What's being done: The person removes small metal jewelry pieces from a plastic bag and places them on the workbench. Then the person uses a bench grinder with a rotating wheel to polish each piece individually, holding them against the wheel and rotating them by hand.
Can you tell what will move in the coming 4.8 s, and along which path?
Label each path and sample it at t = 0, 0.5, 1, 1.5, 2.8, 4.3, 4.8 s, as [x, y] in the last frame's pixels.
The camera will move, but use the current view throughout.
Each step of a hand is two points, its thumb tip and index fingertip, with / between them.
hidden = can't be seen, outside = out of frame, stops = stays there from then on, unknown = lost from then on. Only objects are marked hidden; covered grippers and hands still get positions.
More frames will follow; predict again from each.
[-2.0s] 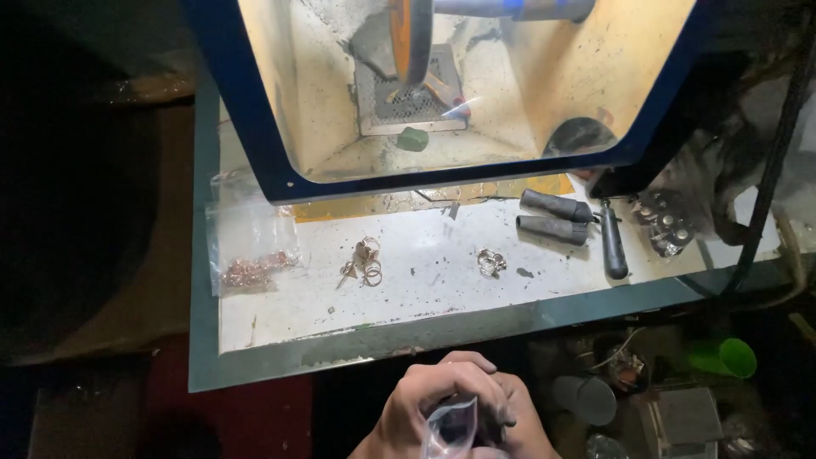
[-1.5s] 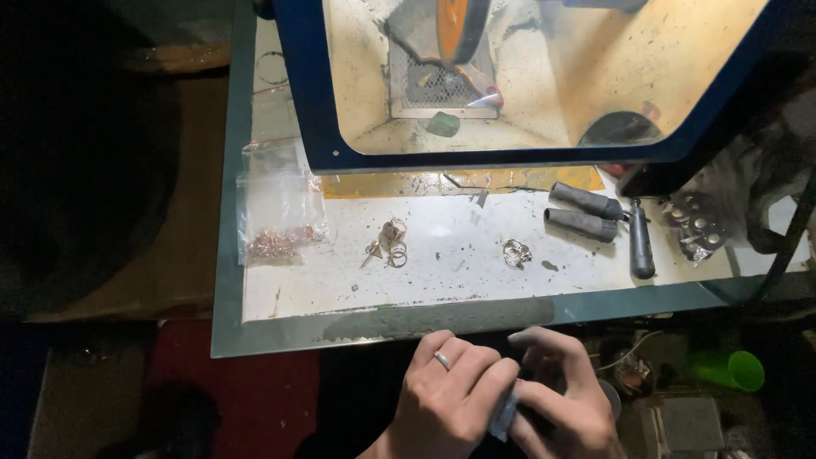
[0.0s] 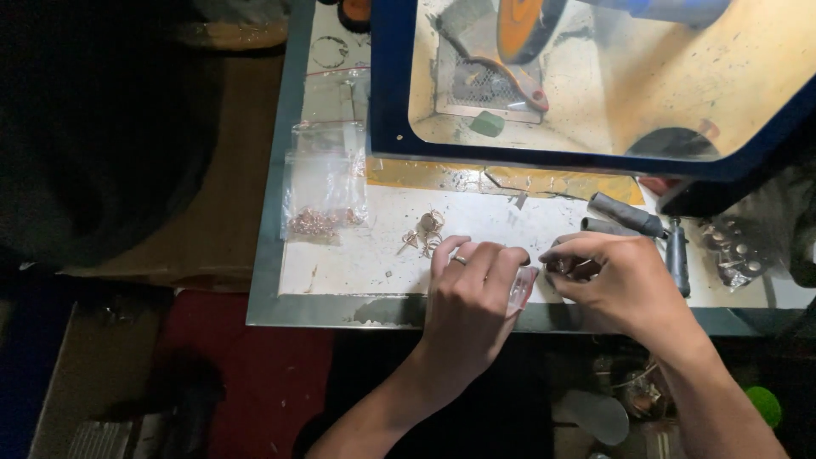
small clear zip bag with red seal: [520, 288] [516, 277] [508, 270] [513, 274] [514, 270] [363, 247] [363, 247]
bunch of silver rings: [556, 264] [553, 258] [552, 264] hidden hidden [365, 276] [365, 276]
left hand: [525, 269]/[520, 262] [527, 263]/[522, 248] [540, 266]/[517, 242] [540, 266]/[527, 239] [486, 262]/[485, 240] [357, 227]/[333, 186] [323, 83]/[332, 56]
right hand: [550, 281]/[546, 265] [552, 273]/[562, 243] [549, 263]/[548, 258] [547, 271]/[539, 266] [543, 268]/[563, 233] [460, 269]/[457, 246] [421, 256]/[412, 233]

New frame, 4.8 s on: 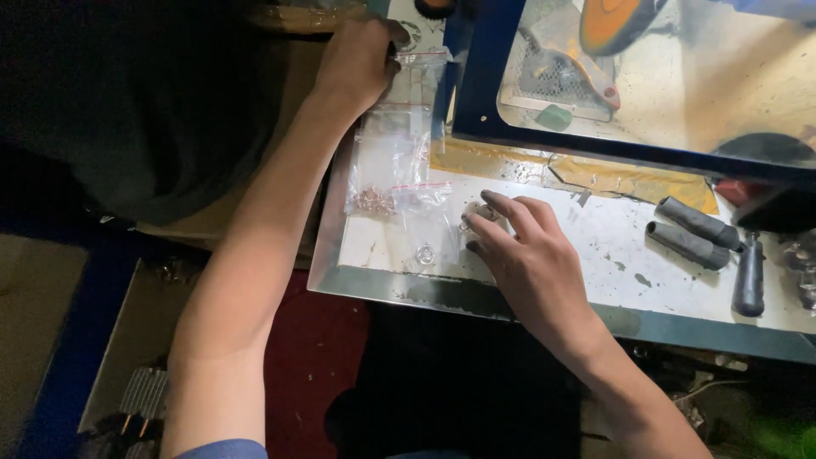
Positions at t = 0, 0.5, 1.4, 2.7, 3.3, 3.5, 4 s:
bunch of gold rings: [477, 221] [494, 224] [531, 233] [531, 233] [560, 246] [567, 242] [600, 226]
larger clear zip bag with red seal: [414, 79] [403, 53] [497, 306] [457, 357] [526, 253] [528, 250] [543, 246]
left hand: [393, 66]/[404, 39] [368, 15]/outside [508, 376]/[495, 374] [494, 321]/[468, 305] [555, 266]/[544, 205] [552, 259]/[553, 199] [559, 257]/[563, 205]
right hand: [477, 242]/[471, 218] [500, 244]/[499, 230] [517, 355]/[535, 338] [536, 253]/[494, 218] [555, 261]/[552, 253] [565, 253]/[559, 231] [585, 227]/[604, 197]

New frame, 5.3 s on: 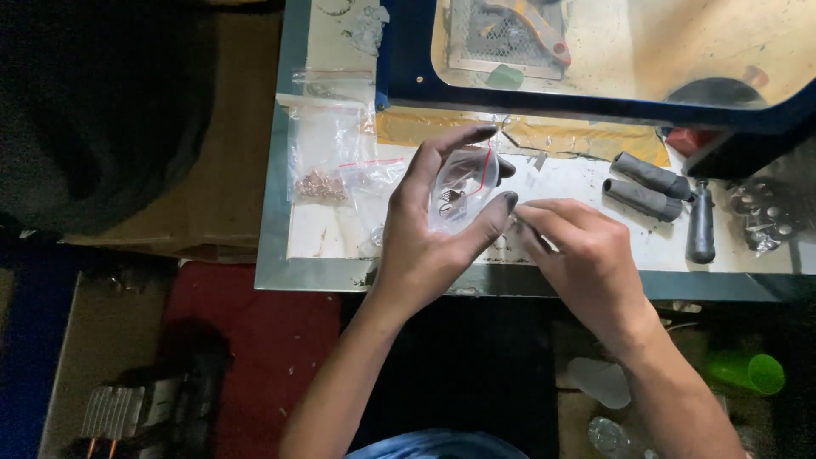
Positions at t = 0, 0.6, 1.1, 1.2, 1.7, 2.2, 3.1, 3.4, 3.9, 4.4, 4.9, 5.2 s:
small clear zip bag with red seal: [369, 204] [369, 204] [369, 204] [369, 204] [369, 204] [369, 204] [369, 204] [369, 204] [369, 204] [369, 204] [485, 237] [607, 269]
bunch of gold rings: [451, 200] [448, 212] [445, 220] hidden hidden hidden hidden hidden hidden [350, 251] [466, 283] [598, 300]
larger clear zip bag with red seal: [462, 187] [440, 180] [466, 196] [456, 203] [457, 203] [474, 210] [515, 240] [532, 247] [510, 294] [321, 188] [447, 243] [580, 283]
left hand: [508, 202]/[489, 131] [490, 194]/[467, 129] [508, 225]/[490, 140] [507, 224]/[498, 143] [501, 222]/[495, 153] [468, 216]/[490, 181] [491, 247]/[481, 199] [509, 245]/[517, 232] [511, 305]/[509, 279] [322, 228]/[330, 213] [448, 262]/[452, 248] [561, 298]/[570, 267]
right hand: [521, 230]/[519, 213] [508, 250]/[491, 238] [510, 184]/[517, 176] [468, 201]/[456, 189] [500, 197]/[470, 155] [501, 224]/[528, 136] [535, 231]/[563, 187] [546, 235]/[586, 194] [543, 277]/[576, 261] [427, 230]/[428, 197] [480, 269]/[480, 212] [585, 280]/[611, 255]

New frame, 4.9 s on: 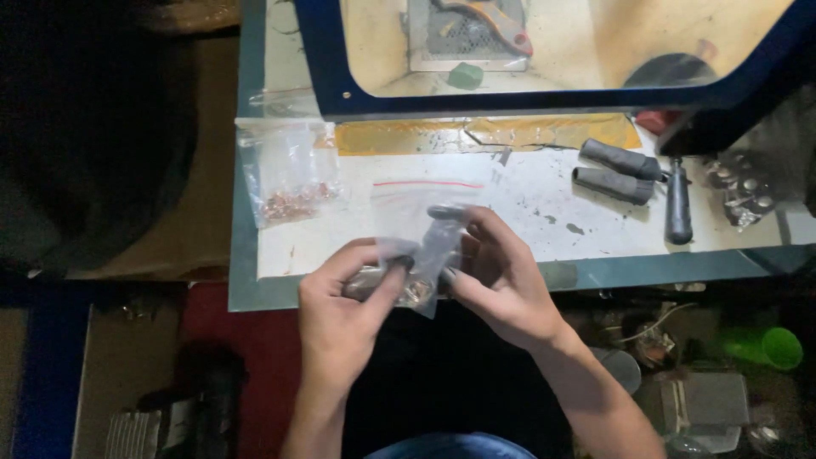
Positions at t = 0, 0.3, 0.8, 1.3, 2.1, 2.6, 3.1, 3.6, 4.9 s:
small clear zip bag with red seal: [427, 242] [573, 258] outside hidden hidden hidden hidden hidden hidden
bunch of gold rings: [411, 291] [543, 297] hidden hidden hidden hidden hidden hidden hidden
larger clear zip bag with red seal: [405, 249] [547, 275] outside hidden hidden hidden hidden hidden hidden
red-seal zip bag of copper pieces: [288, 150] [288, 150] [288, 150] [288, 150] [382, 164] [450, 176] [451, 225] [461, 235] [327, 169]
clear zip bag with white seal: [291, 176] [291, 176] [291, 176] [291, 176] [365, 196] [352, 186] [342, 191] [342, 191] [201, 230]
pile of small copper jewelry pieces: [291, 204] [291, 204] [291, 204] [291, 204] [365, 222] [350, 220] [335, 223] [335, 223] [209, 273]
left hand: [409, 267]/[412, 254] [524, 293]/[530, 262] [325, 272]/[328, 260] [296, 222]/[255, 196] [352, 205]/[340, 167] [333, 200]/[312, 150] [453, 269]/[453, 243] [490, 276]/[465, 268] [201, 266]/[192, 257]
right hand: [438, 272]/[435, 215] [557, 272]/[581, 243] outside [753, 221]/[757, 200] [399, 200]/[397, 119] [499, 165]/[526, 95] [507, 231]/[497, 207] [498, 284]/[499, 248] [367, 151]/[343, 139]

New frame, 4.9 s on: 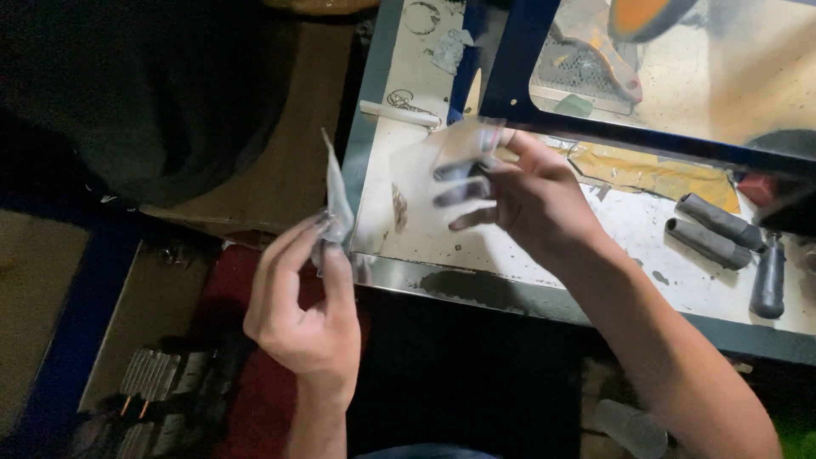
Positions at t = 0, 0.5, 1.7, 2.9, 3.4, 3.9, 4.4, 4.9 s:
red-seal zip bag of copper pieces: [440, 172] [485, 169] stops
clear zip bag with white seal: [335, 204] [557, 279] [608, 272] [620, 249] [617, 244] [693, 241] [594, 240] [367, 167]
pile of small copper jewelry pieces: [331, 245] [511, 281] hidden [592, 258] [572, 253] [554, 247] stops
left hand: [327, 237]/[321, 226] [521, 283]/[528, 275] [620, 293]/[622, 278] [598, 304]/[625, 198] [628, 283]/[609, 201] [592, 246]/[575, 165] [591, 243]/[598, 190] [370, 162]/[357, 149]
right hand: [488, 165]/[467, 148] [594, 250]/[565, 229] [626, 273]/[653, 230] [647, 279]/[665, 216] [650, 269]/[679, 206] [760, 234]/[789, 214] [667, 270]/[698, 235] [690, 256]/[702, 240]

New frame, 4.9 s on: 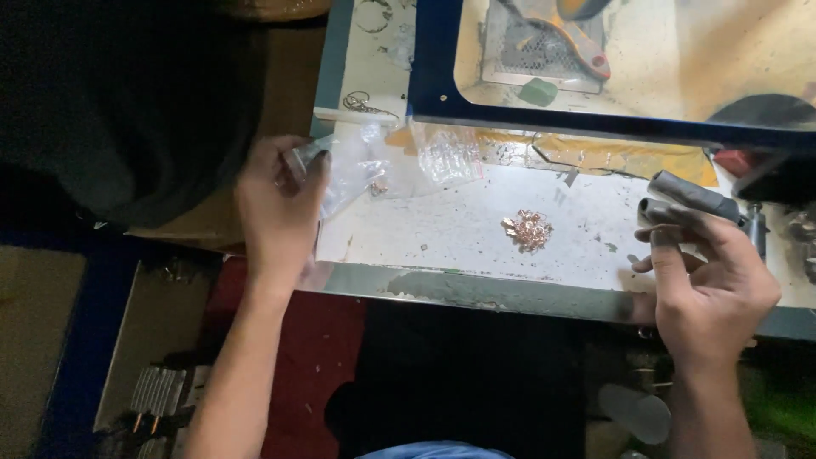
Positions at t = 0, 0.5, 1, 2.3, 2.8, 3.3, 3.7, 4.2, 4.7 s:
clear zip bag with white seal: [342, 166] [346, 167] [326, 182] stops
orange-handled metal tool: [576, 40] [576, 40] [576, 40] [594, 38] [651, 20] [655, 6] [657, 1] [593, 50] [647, 1]
left hand: [326, 161]/[313, 149] [353, 165]/[336, 134] [448, 164]/[476, 166] [495, 67]/[481, 80] [489, 86]/[489, 90] [494, 73]/[479, 85] [473, 87]/[491, 85] [489, 75]/[487, 86] [481, 88]/[492, 89]
right hand: [659, 228]/[670, 211] [669, 225]/[669, 213] [705, 219]/[719, 191] [613, 45]/[607, 35] [660, 107]/[676, 36] [677, 79]/[679, 20] [677, 68]/[678, 12] [620, 61]/[610, 53] [659, 67]/[656, 9]

